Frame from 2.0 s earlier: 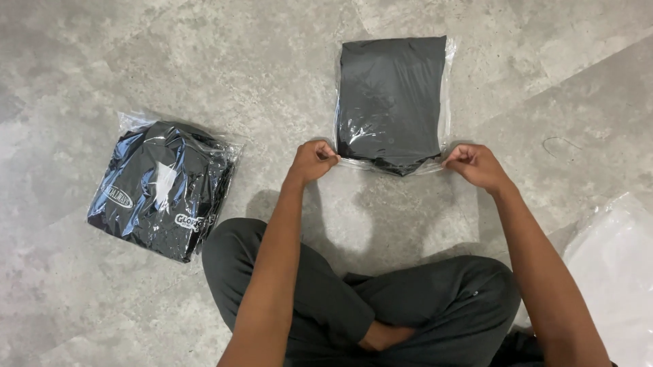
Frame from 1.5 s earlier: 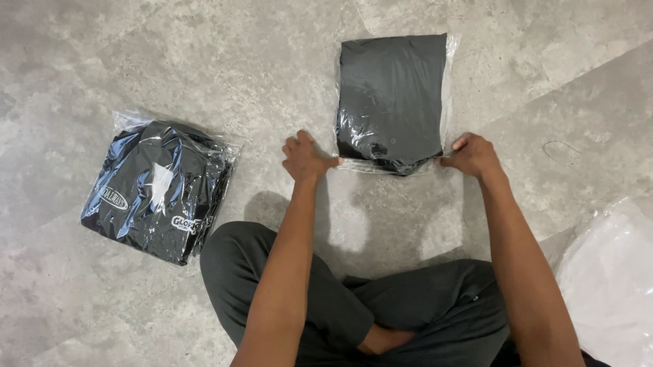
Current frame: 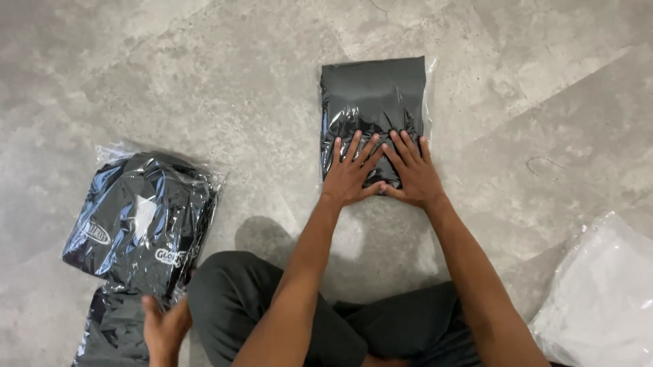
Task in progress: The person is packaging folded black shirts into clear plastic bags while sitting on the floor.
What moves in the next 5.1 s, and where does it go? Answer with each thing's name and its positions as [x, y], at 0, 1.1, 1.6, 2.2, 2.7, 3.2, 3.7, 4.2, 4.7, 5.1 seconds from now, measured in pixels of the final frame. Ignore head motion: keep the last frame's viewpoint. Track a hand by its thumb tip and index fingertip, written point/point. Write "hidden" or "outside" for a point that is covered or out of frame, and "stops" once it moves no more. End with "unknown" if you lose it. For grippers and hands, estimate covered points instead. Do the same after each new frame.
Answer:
black shirt packed in clear plastic bag: [374, 124] [373, 122] [372, 121] [372, 123] [372, 124] [374, 123] [379, 121] [387, 224] [386, 214] [377, 228]
left hand: [387, 183]/[386, 146] [389, 186]/[385, 149] [389, 185]/[387, 149] [390, 186]/[387, 150] [390, 186]/[386, 151] [388, 183]/[389, 147] [397, 172]/[400, 141] [360, 198]/[362, 182] [329, 196]/[327, 188] [349, 198]/[333, 185]
right hand: [376, 184]/[381, 143] [353, 124]/[351, 92] [354, 125]/[352, 93] [355, 127]/[352, 95] [354, 126]/[352, 95] [415, 86]/[448, 84] [412, 132]/[425, 118] [439, 257]/[425, 234] [426, 241]/[424, 221] [403, 220]/[423, 211]

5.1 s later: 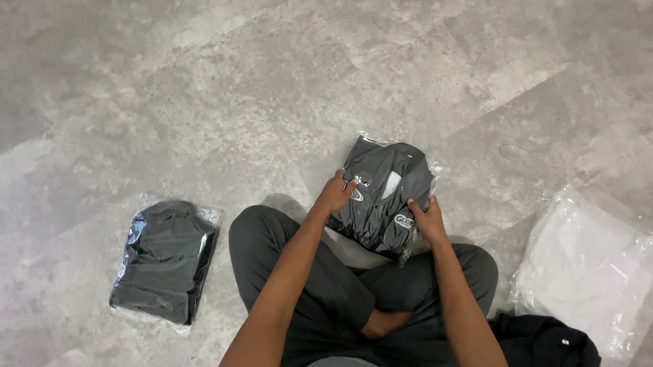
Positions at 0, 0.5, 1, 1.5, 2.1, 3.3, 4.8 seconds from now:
black shirt packed in clear plastic bag: [384, 198] [298, 128] [135, 229] [167, 251] [168, 207] [202, 193] [202, 193]
folded black shirt with white logos: [546, 344] hidden hidden hidden hidden hidden outside
left hand: [358, 180]/[342, 173] [271, 122]/[263, 110] [111, 203]/[108, 195] [151, 243]/[148, 243] [154, 198]/[159, 208] [242, 146]/[252, 143] [503, 366]/[477, 309]
right hand: [404, 196]/[420, 193] [339, 142]/[370, 127] [181, 210]/[189, 210] [212, 248]/[234, 247] [194, 216]/[234, 205] [237, 165]/[248, 148] outside

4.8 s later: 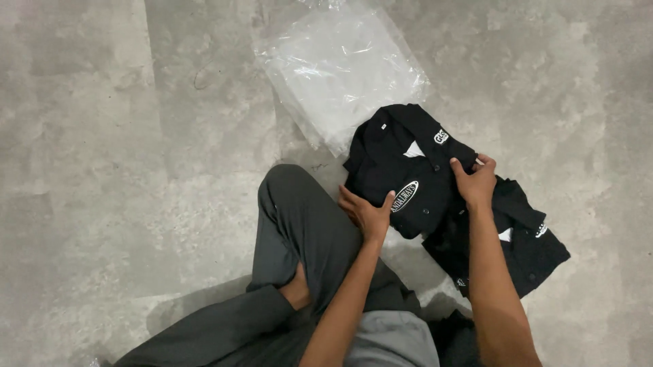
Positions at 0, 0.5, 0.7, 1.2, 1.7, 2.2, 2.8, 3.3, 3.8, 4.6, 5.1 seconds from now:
folded black shirt with white logos: [410, 169] [408, 176] [404, 176] [291, 145] [162, 208] [164, 218] stops
clear plastic bag: hidden hidden hidden hidden hidden hidden [345, 61] [256, 89] [174, 199] [160, 233] [139, 241]
left hand: [392, 192]/[341, 185] [388, 198]/[352, 194] [382, 192]/[344, 179] [257, 173]/[206, 148] [150, 238]/[106, 238] [174, 245]/[137, 241] [320, 122]/[315, 122] [248, 135]/[244, 125] [115, 249]/[108, 242] [98, 273]/[86, 272] [150, 243]/[130, 245]
right hand: [454, 159]/[481, 157] [463, 160]/[458, 173] [437, 154]/[430, 171] [330, 99]/[341, 100] [176, 167]/[185, 148] [219, 169]/[219, 155] [315, 126]/[320, 108] [253, 101]/[243, 109] [201, 135]/[208, 109] [187, 185]/[197, 175] [194, 216]/[194, 195]

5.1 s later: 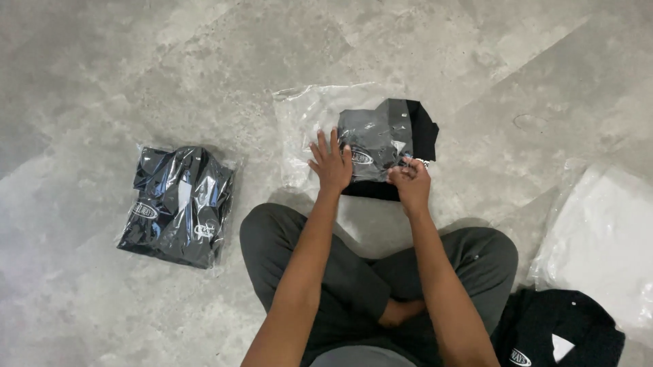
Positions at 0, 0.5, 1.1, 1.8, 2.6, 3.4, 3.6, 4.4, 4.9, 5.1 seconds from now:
folded black shirt with white logos: [386, 151] [386, 151] [386, 152] [452, 108] [451, 143] [436, 157] [431, 160] [408, 153] stops
clear plastic bag: [342, 137] [343, 135] [333, 132] [331, 133] [323, 132] [323, 131] [317, 129] [329, 124] [326, 125] [322, 129]
left hand: [347, 148]/[334, 130] [346, 150]/[334, 131] [356, 155]/[348, 135] [350, 160]/[345, 140] [355, 170]/[356, 150] [390, 166]/[386, 166] [388, 175]/[384, 174] [386, 182]/[394, 148] [330, 146]/[297, 133] [318, 146]/[296, 141]
right hand: [390, 171]/[404, 159] [391, 173]/[401, 160] [417, 158]/[433, 160] [476, 140]/[481, 144] [451, 156]/[483, 163] [453, 159]/[468, 160] [437, 169]/[467, 158] [388, 168]/[422, 145] [392, 180]/[427, 141] [394, 179]/[429, 140]

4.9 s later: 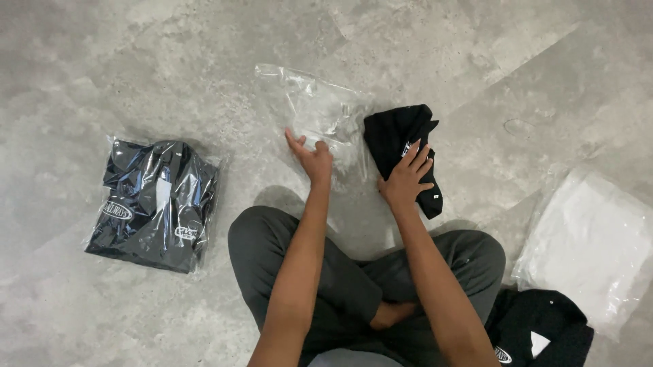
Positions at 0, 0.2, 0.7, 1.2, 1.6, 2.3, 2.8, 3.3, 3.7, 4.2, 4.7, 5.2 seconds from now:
folded black shirt with white logos: [405, 154] [405, 153] [440, 154] stops
clear plastic bag: [316, 122] [311, 126] [315, 119] [318, 119] [315, 122] [309, 127] [317, 133] [312, 135] [313, 138] [310, 143] [320, 125] [323, 123]
left hand: [320, 144]/[285, 130] [307, 144]/[283, 137] [351, 160]/[342, 137] [366, 171]/[364, 149] [366, 164]/[368, 153] [379, 168]/[380, 160] [361, 162]/[361, 135] [364, 174]/[361, 170] [377, 172]/[371, 172] [366, 169]/[374, 167] [370, 170]/[378, 148] [371, 170]/[373, 164]
right hand: [383, 182]/[419, 143] [385, 180]/[422, 142] [421, 178]/[461, 144] stops

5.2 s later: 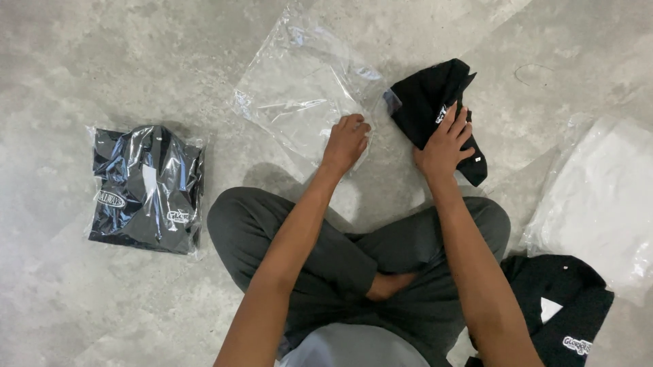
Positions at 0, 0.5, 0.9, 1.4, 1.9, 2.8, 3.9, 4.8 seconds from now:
folded black shirt with white logos: [438, 116] [437, 114] [451, 105] [399, 104] [376, 139] [366, 165] [365, 120] [361, 118]
clear plastic bag: [309, 92] [311, 91] [306, 90] [307, 80] [311, 84] [303, 66] [309, 54] [309, 64]
left hand: [365, 139]/[367, 132] [362, 136]/[367, 123] [354, 135]/[352, 129] [347, 134]/[348, 137] [338, 112]/[339, 113] [337, 97]/[338, 93] [358, 130]/[356, 117] [344, 148]/[333, 139]
right hand: [420, 148]/[457, 105] [425, 145]/[460, 104] [452, 134]/[489, 88] [395, 138]/[398, 109] [387, 154]/[395, 105] [387, 177]/[361, 139] [370, 140]/[383, 106] [355, 112]/[370, 97]

